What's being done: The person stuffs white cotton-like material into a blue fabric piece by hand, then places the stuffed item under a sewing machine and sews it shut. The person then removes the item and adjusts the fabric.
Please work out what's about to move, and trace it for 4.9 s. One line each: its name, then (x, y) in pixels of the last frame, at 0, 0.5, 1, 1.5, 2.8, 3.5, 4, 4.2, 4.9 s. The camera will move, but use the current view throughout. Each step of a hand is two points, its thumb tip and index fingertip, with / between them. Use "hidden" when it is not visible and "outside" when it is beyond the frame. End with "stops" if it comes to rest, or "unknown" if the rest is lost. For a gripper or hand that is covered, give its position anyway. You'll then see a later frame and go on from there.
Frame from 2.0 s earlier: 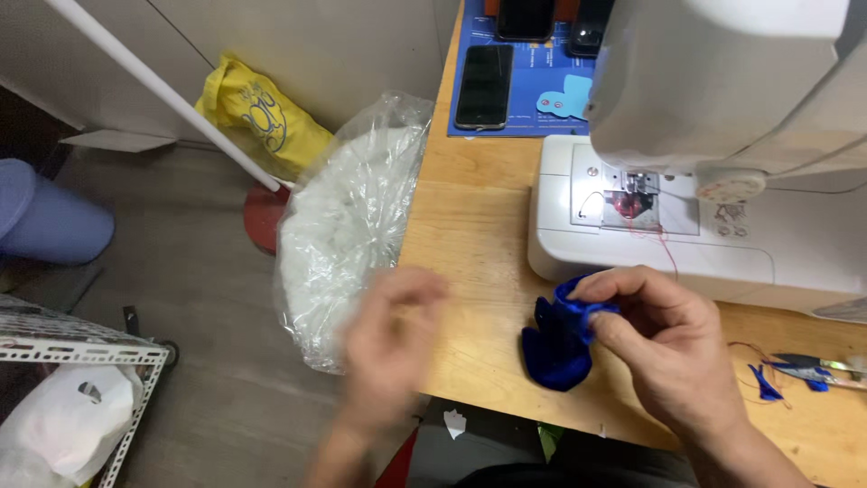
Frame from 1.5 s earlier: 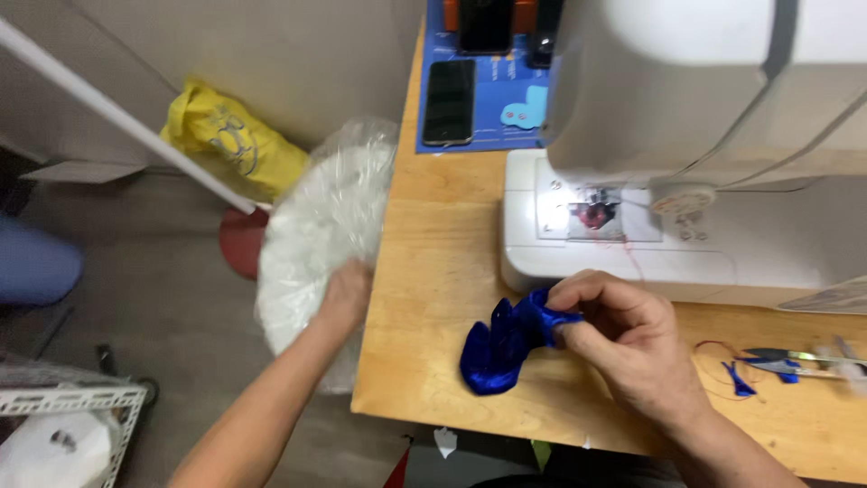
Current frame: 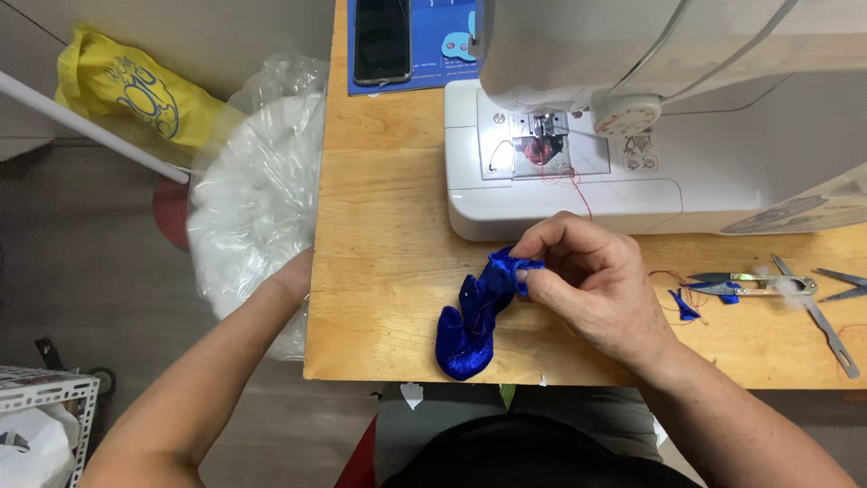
blue velvet fabric piece: (480, 312) (485, 308) (505, 307) (509, 317) (486, 282) (512, 257) stops
clump of white stuffing: hidden hidden hidden hidden (392, 284) (492, 335) (500, 343) (495, 344) (516, 336)
left hand: (309, 268)/(303, 250) (322, 255)/(314, 255) (301, 255)/(313, 272) (304, 258)/(309, 273) (392, 314)/(351, 214) (488, 335)/(470, 296) (500, 326)/(477, 324) (502, 312)/(486, 283) (481, 318)/(503, 301)
right hand: (518, 281)/(518, 271) (525, 278)/(525, 267) (546, 278)/(544, 266) (553, 295)/(553, 280) (521, 280)/(531, 271) (519, 294)/(523, 266) (519, 298)/(531, 287) (517, 301)/(518, 293) (529, 302)/(526, 290)

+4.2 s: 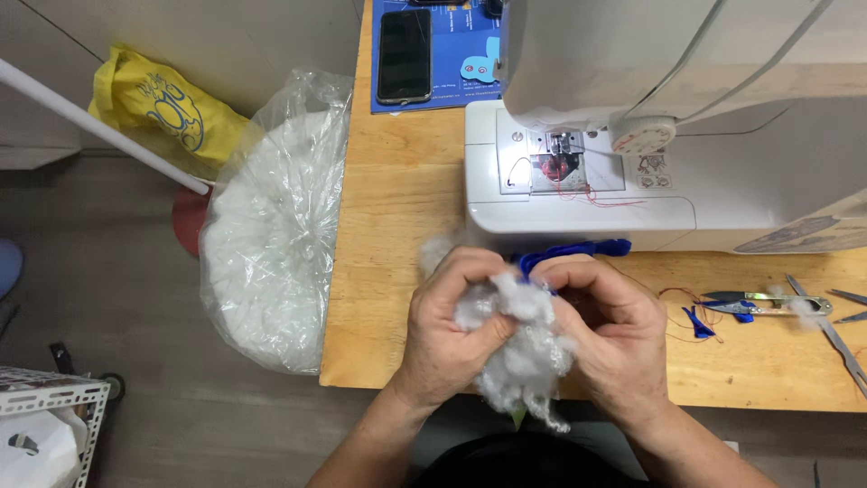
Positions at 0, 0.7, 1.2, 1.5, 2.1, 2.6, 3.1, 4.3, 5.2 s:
blue velvet fabric piece: (539, 260) (537, 262) (545, 255) (534, 256) (536, 261) (534, 256) (536, 251) (559, 224) (560, 222)
clump of white stuffing: (520, 344) (541, 337) (520, 345) (505, 345) (520, 348) (507, 339) (532, 340) (514, 309) (526, 327)
left hand: (528, 313)/(511, 284) (507, 319)/(529, 301) (520, 303)/(496, 280) (471, 308)/(478, 269) (515, 304)/(515, 291) (498, 312)/(496, 265) (531, 313)/(499, 295) (501, 261)/(491, 237) (519, 281)/(507, 261)
right hand: (541, 303)/(541, 295) (552, 305)/(550, 293) (555, 320)/(542, 314) (531, 325)/(524, 316) (553, 310)/(543, 307) (534, 316)/(533, 312) (560, 309)/(558, 307) (545, 292)/(548, 283) (554, 289)/(552, 281)

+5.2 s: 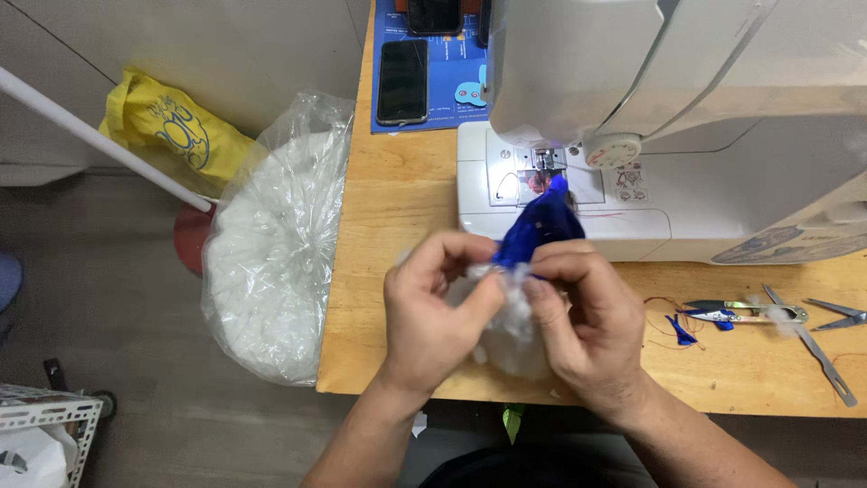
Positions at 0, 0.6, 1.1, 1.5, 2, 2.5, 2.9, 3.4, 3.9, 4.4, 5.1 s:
blue velvet fabric piece: (540, 226) (540, 244) (546, 229) (519, 233) (546, 218) (537, 239) (535, 232) (549, 224) (543, 228) (567, 208) (552, 221)
clump of white stuffing: (511, 323) (482, 354) (510, 323) (501, 350) (529, 320) (514, 356) (522, 366) (554, 347) (545, 345) (578, 339) (533, 351)
left hand: (505, 281)/(493, 263) (503, 291)/(506, 290) (502, 296)/(507, 291) (501, 282)/(474, 251) (497, 301)/(528, 270) (498, 312)/(507, 276) (507, 300)/(471, 286) (543, 351)/(530, 271) (551, 304)/(526, 290) (516, 344)/(488, 202) (532, 278)/(521, 268)
right hand: (535, 287)/(534, 280) (519, 315)/(519, 313) (529, 292)/(531, 287) (521, 312)/(518, 309) (552, 286)/(548, 279) (546, 305)/(540, 302) (562, 320)/(549, 316) (536, 331)/(540, 310) (564, 321)/(556, 314) (602, 304)/(607, 284) (563, 328)/(559, 311)

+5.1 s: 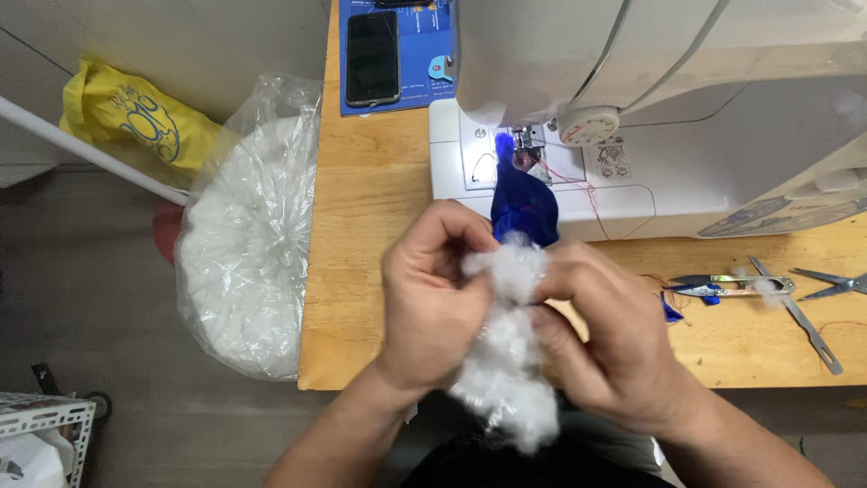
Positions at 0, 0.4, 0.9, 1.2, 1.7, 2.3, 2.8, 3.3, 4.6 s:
blue velvet fabric piece: (523, 206) (539, 193) (531, 195) (531, 197) (547, 175) (540, 190) (555, 194) (541, 192) (526, 214)
clump of white stuffing: (507, 347) (557, 329) (530, 329) (522, 319) (556, 299) (526, 321) (539, 309) (545, 328) (518, 343)
left hand: (506, 267)/(491, 259) (521, 287)/(539, 282) (531, 294)/(514, 280) (512, 275)/(493, 240) (511, 297)/(549, 268) (503, 295)/(488, 238) (500, 296)/(537, 268) (509, 316)/(543, 264) (500, 291)/(495, 250)
right hand: (536, 322)/(532, 302) (579, 284)/(576, 273) (571, 300)/(564, 292) (544, 303)/(548, 299) (582, 268)/(576, 259) (569, 292)/(560, 291) (590, 277)/(587, 274) (596, 270)/(589, 264) (523, 304)/(520, 306)

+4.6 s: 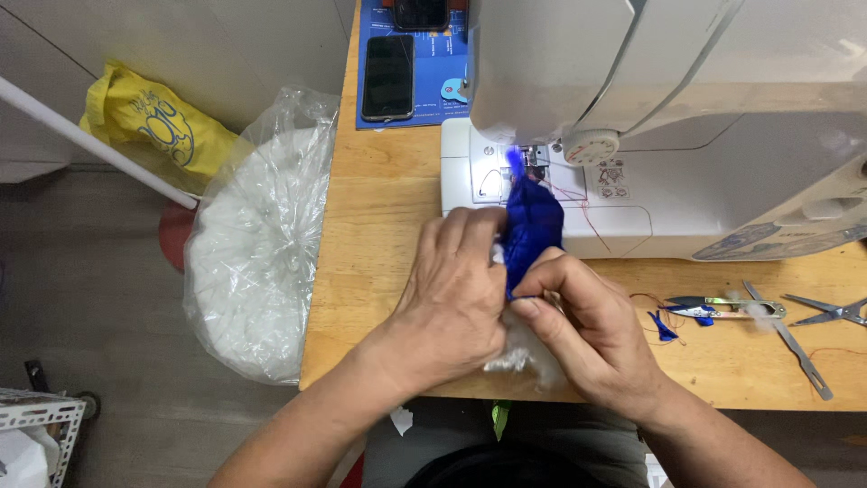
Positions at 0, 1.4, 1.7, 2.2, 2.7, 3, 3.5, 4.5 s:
blue velvet fabric piece: (531, 226) (552, 206) (535, 228) (508, 224) (520, 229) (525, 256) (539, 247) (541, 313)
clump of white stuffing: (519, 347) (530, 280) (507, 300) (493, 306) (487, 295) (495, 313) (514, 352) (536, 422)
left hand: (503, 298)/(500, 259) (532, 304)/(545, 261) (514, 310)/(501, 307) (493, 283)/(472, 287) (476, 291)/(473, 292) (496, 301)/(496, 276) (507, 341)/(508, 323) (514, 285)/(504, 295)
right hand: (525, 310)/(522, 312) (572, 299)/(569, 288) (539, 311)/(535, 309) (524, 321)/(520, 314) (510, 322)/(504, 319) (518, 345)/(514, 348) (602, 331)/(590, 327) (645, 334)/(627, 350)

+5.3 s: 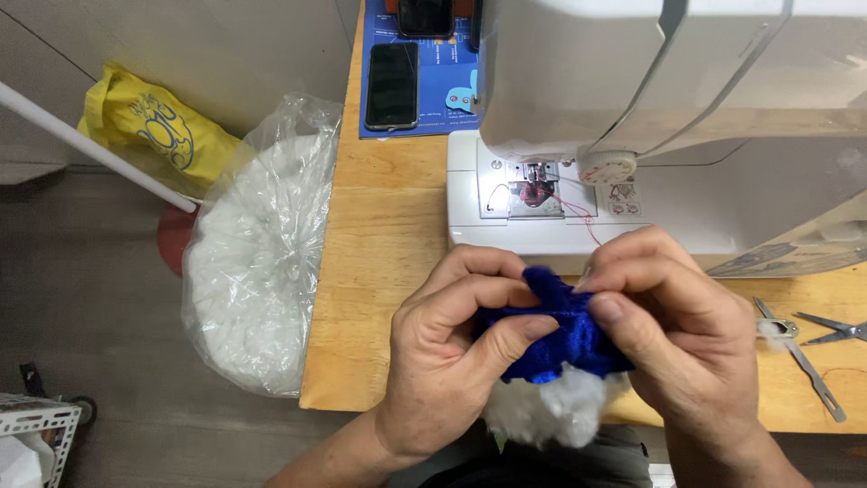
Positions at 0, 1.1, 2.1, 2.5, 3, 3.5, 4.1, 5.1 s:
blue velvet fabric piece: (558, 335) (542, 327) (541, 305) (547, 318) (536, 321) (539, 318) (544, 315) (489, 298)
clump of white stuffing: (547, 407) (532, 388) (536, 365) (547, 379) (538, 384) (545, 387) (558, 380) (554, 358)
left hand: (547, 325)/(539, 307) (528, 289)/(529, 293) (521, 274)/(523, 282) (527, 275)/(530, 275) (536, 289)/(535, 292) (543, 295)/(544, 296) (536, 290)/(539, 288) (487, 271)/(485, 250)
right hand: (601, 306)/(587, 301) (576, 311)/(573, 310) (600, 312)/(592, 288) (575, 300)/(578, 304) (575, 307)/(578, 309) (583, 300)/(573, 304) (597, 285)/(577, 293) (543, 299)/(558, 234)

